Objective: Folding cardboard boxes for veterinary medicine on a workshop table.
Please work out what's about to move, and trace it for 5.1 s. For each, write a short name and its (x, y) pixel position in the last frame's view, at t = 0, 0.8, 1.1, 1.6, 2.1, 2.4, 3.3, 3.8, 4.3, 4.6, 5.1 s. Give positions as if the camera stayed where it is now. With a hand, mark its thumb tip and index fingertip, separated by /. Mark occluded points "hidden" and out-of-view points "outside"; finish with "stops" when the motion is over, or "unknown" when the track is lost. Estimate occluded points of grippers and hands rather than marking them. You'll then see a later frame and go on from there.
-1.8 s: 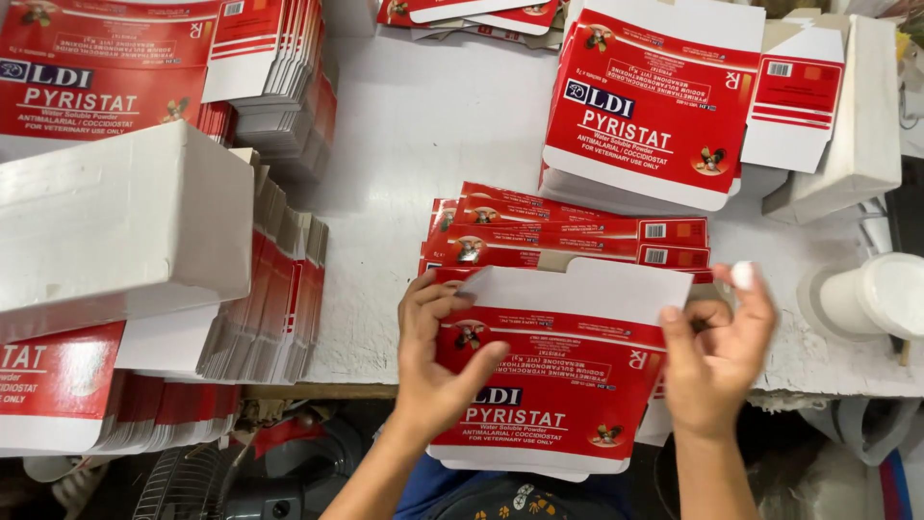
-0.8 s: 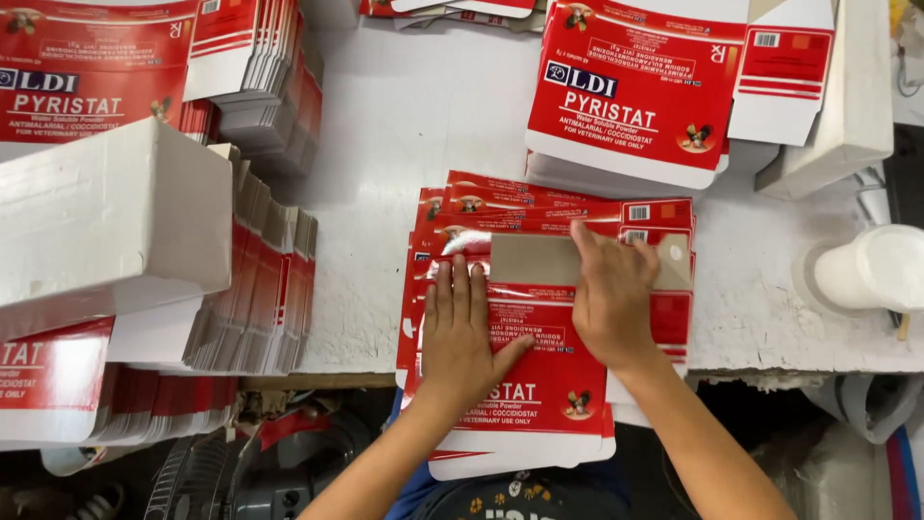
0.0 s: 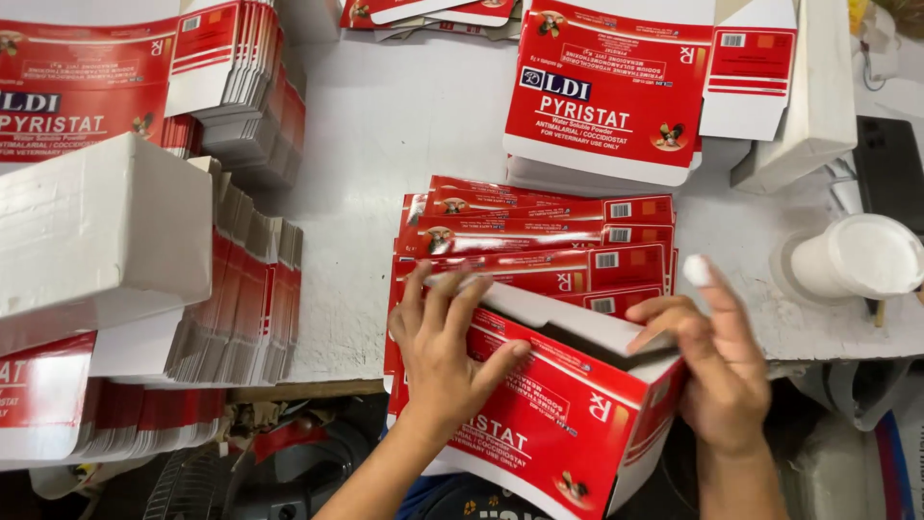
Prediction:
red and white Pyristat carton: (541, 397) (533, 351) (536, 345) hidden hidden hidden hidden hidden hidden hidden hidden
red and white Pyristat carton: (638, 79) (638, 79) (641, 81) (559, 336) (509, 348) (582, 391) (542, 339) (540, 342) (527, 343) (543, 364) (535, 364)
left hand: (525, 340)/(471, 273) (546, 329)/(543, 291) (548, 323)/(542, 281) (427, 281)/(452, 295) (384, 306)/(391, 299) (476, 286)/(490, 287) (498, 327)/(441, 264) (492, 327)/(433, 268) (487, 326)/(432, 288) (447, 307)/(456, 263) (452, 285)/(450, 288)
right hand: (704, 317)/(708, 258) (633, 183)/(646, 113) (628, 176)/(622, 111) (661, 370)/(688, 278) (664, 327)/(714, 241) (719, 307)/(688, 274) (656, 308)/(673, 260) (478, 304)/(463, 260) (594, 293)/(638, 250) (691, 294)/(769, 235) (624, 270)/(639, 224)

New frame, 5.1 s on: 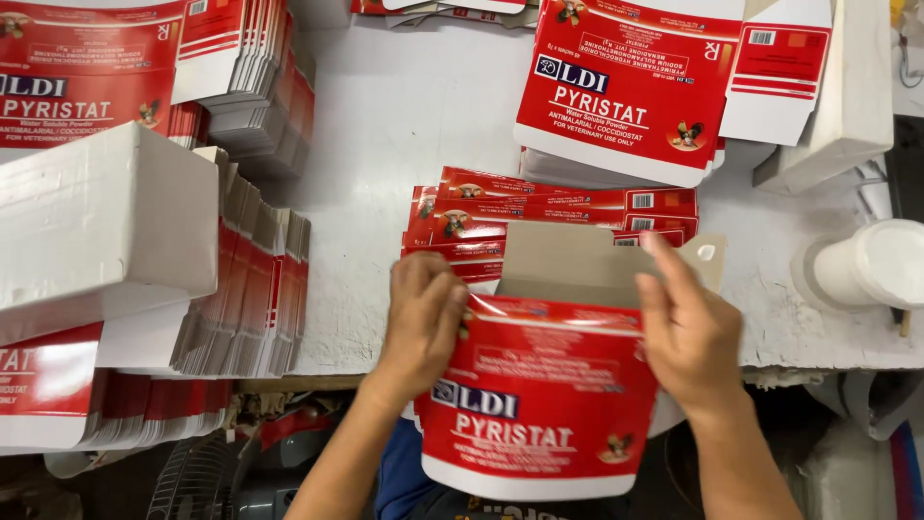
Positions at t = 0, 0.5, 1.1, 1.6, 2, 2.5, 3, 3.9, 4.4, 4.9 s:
red and white Pyristat carton: (549, 376) (555, 336) (562, 353) (541, 364) (545, 351) (529, 399) hidden hidden hidden hidden
red and white Pyristat carton: (661, 72) (661, 72) (661, 72) (661, 72) (661, 72) (589, 286) (514, 349) (553, 346) stops
left hand: (462, 289)/(460, 291) (537, 325)/(475, 254) (536, 335)/(459, 246) (511, 307)/(461, 248) (524, 335)/(553, 295) (453, 284)/(495, 266) (368, 293)/(424, 266) (459, 299)/(435, 251) (515, 337)/(456, 271) (509, 335)/(448, 272)
right hand: (643, 278)/(661, 230) (571, 258)/(572, 209) (710, 311)/(783, 276) (674, 284)/(695, 246) (646, 222)/(684, 153) (682, 308)/(671, 271) (681, 329)/(739, 238) (676, 325)/(720, 247) (680, 312)/(706, 268) (483, 303)/(468, 264)

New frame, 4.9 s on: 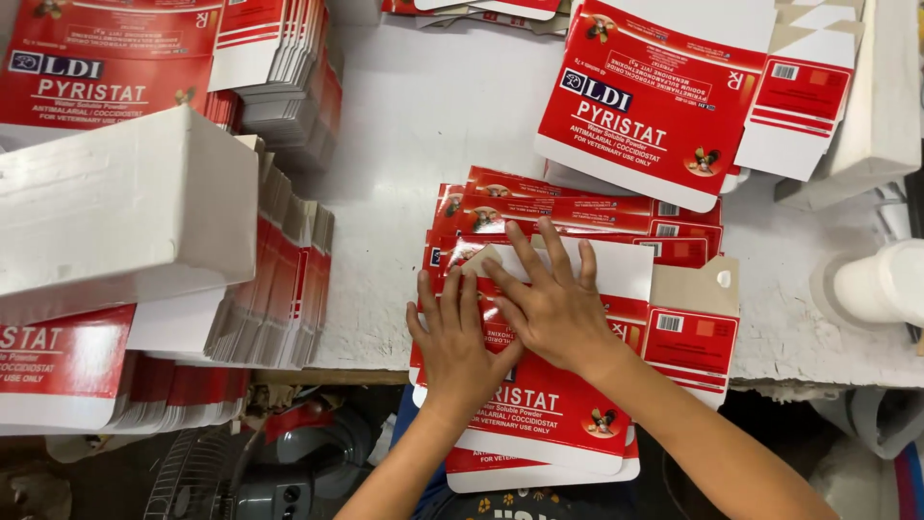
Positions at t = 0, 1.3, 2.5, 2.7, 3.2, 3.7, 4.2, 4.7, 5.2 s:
red and white Pyristat carton: (575, 354) (574, 385) (574, 392) (555, 364) (573, 352) (577, 354) hidden hidden hidden
red and white Pyristat carton: (684, 95) (684, 95) (684, 95) (684, 95) (684, 95) (648, 215) (587, 340) (546, 360) (567, 382)
left hand: (525, 340)/(468, 275) (491, 298)/(486, 305) (539, 336)/(489, 285) (525, 305)/(463, 254) (560, 335)/(575, 291) (518, 319)/(545, 277) (457, 301)/(484, 280) (409, 305)/(427, 300) (461, 281)/(455, 299)
right hand: (501, 306)/(488, 267) (648, 279)/(673, 231) (731, 328)/(730, 277) (674, 302)/(706, 256) (676, 260)/(720, 194) (713, 318)/(721, 282) (769, 334)/(881, 263) (705, 333)/(763, 267) (766, 309)/(711, 284)

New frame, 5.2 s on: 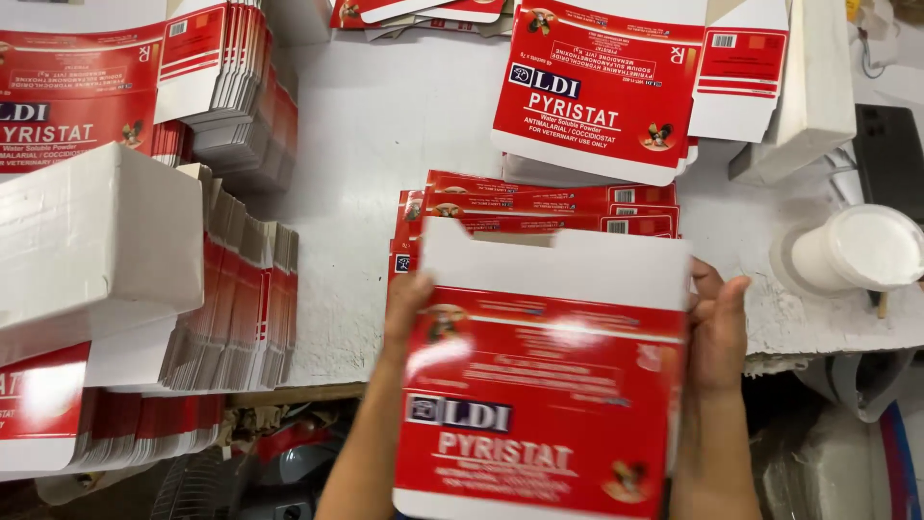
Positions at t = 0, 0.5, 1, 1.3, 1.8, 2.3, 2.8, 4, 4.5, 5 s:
red and white Pyristat carton: (546, 378) (571, 341) (577, 340) (577, 339) (574, 339) (570, 336) (554, 341) (520, 358) (539, 352) (553, 378)
left hand: (435, 286)/(431, 305) (519, 339)/(447, 254) (522, 343)/(453, 267) (521, 341)/(456, 270) (521, 339)/(454, 272) (523, 340)/(456, 272) (517, 337)/(448, 273) (423, 287)/(420, 276) (512, 327)/(449, 257) (532, 346)/(469, 272)
right hand: (733, 289)/(681, 269) (743, 293)/(804, 237) (820, 280)/(881, 248) (848, 290)/(904, 260) (696, 300)/(733, 249) (660, 299)/(662, 258) (509, 305)/(479, 281) (576, 253)/(581, 210) (579, 336)/(573, 306) (724, 292)/(744, 227)

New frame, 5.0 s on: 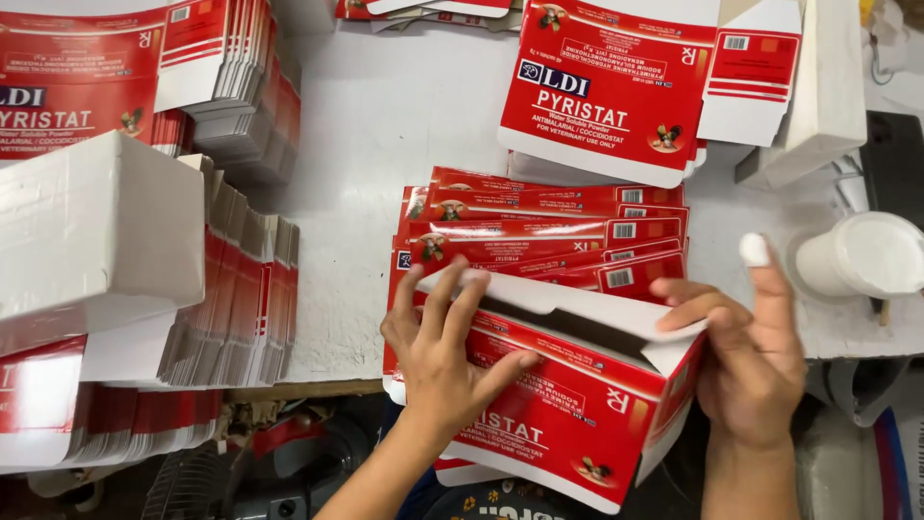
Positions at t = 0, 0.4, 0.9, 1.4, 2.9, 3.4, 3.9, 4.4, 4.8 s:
red and white Pyristat carton: (556, 390) (537, 361) (556, 345) hidden hidden hidden hidden hidden hidden
red and white Pyristat carton: (641, 78) (641, 78) (655, 79) (584, 323) (563, 350) (564, 347) (562, 346) (588, 379) (577, 382)
left hand: (534, 355)/(472, 279) (520, 337)/(459, 251) (557, 330)/(567, 292) (444, 292)/(474, 293) (502, 325)/(452, 260) (509, 325)/(450, 271) (507, 327)/(445, 281) (497, 310)/(500, 266) (511, 301)/(504, 304)
right hand: (732, 307)/(753, 240) (646, 273)/(694, 228) (639, 168)/(637, 105) (721, 311)/(769, 232) (681, 312)/(734, 258) (589, 308)/(586, 268) (573, 303)/(588, 266) (745, 291)/(823, 232) (710, 312)/(739, 266)

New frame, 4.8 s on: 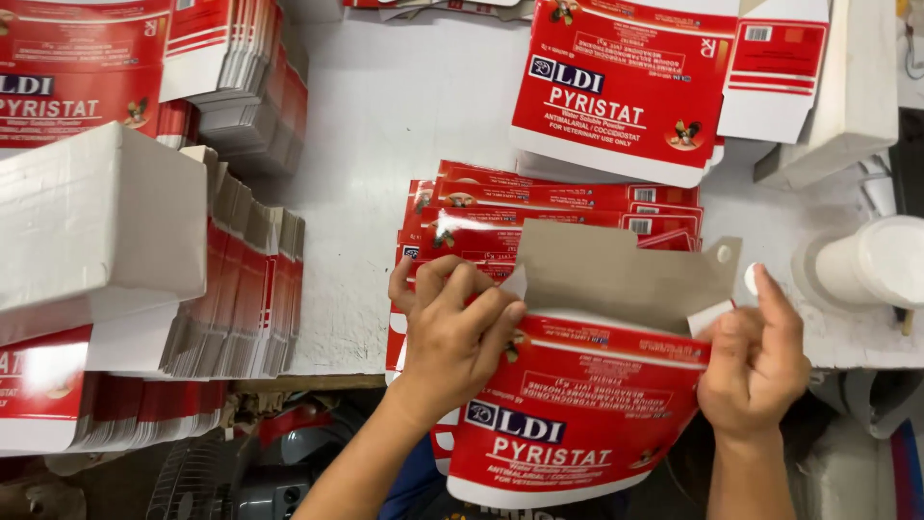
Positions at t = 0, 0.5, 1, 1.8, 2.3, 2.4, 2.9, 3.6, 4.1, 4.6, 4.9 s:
red and white Pyristat carton: (585, 390) (553, 349) (562, 364) (562, 374) (560, 379) (567, 372) (579, 421) (547, 371) (544, 370) (534, 427) hidden
red and white Pyristat carton: (661, 75) (661, 75) (661, 75) (661, 75) (661, 75) (661, 75) (661, 75) (661, 75) (659, 77) (580, 305) (586, 380)
left hand: (518, 307)/(511, 309) (499, 296)/(481, 253) (522, 321)/(482, 256) (551, 338)/(475, 244) (549, 337)/(478, 241) (547, 342)/(474, 247) (548, 352)/(498, 304) (547, 354)/(566, 317) (554, 350)/(564, 313) (422, 285)/(488, 273) (457, 311)/(481, 296)
right hand: (725, 319)/(758, 272) (580, 246)/(610, 190) (647, 265)/(658, 229) (621, 323)/(619, 266) (638, 356)/(633, 313) (690, 344)/(742, 312) (769, 331)/(781, 256) (658, 230)/(711, 149) (628, 202)/(637, 115) (687, 356)/(689, 308) (760, 335)/(815, 246)

